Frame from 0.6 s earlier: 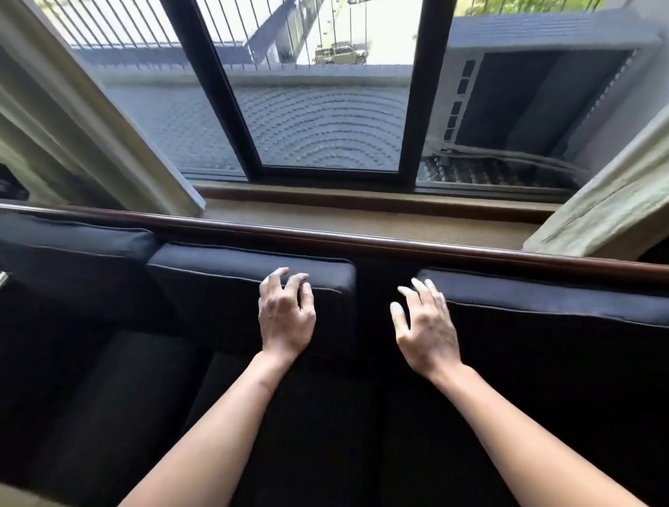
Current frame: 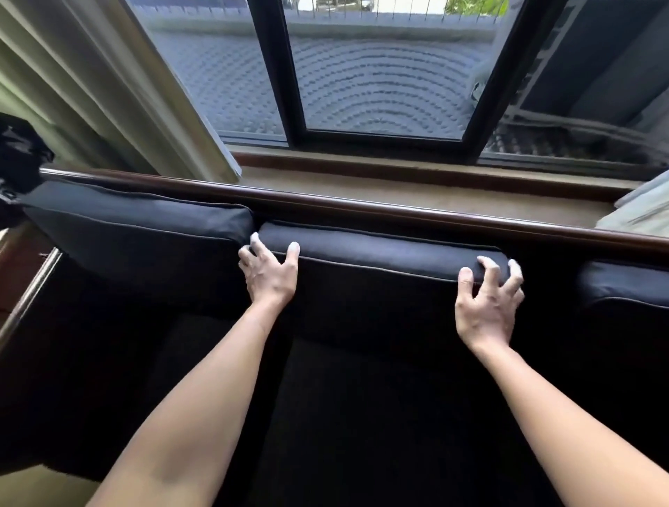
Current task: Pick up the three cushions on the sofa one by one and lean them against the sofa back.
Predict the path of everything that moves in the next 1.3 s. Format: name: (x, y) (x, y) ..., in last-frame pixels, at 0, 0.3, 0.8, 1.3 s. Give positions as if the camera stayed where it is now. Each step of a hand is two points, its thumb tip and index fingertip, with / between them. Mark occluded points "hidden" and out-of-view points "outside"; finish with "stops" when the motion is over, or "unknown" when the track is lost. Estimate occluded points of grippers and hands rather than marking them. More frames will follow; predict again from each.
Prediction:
dark blue sofa cushion: (378, 287) (384, 289) (404, 297) (410, 312)
left hand: (294, 244)/(255, 238) (300, 243)/(261, 244) (327, 246)/(279, 241) (344, 265)/(327, 234)
right hand: (465, 272)/(482, 264) (480, 273)/(513, 269) (506, 273)/(533, 265) (494, 294)/(516, 268)

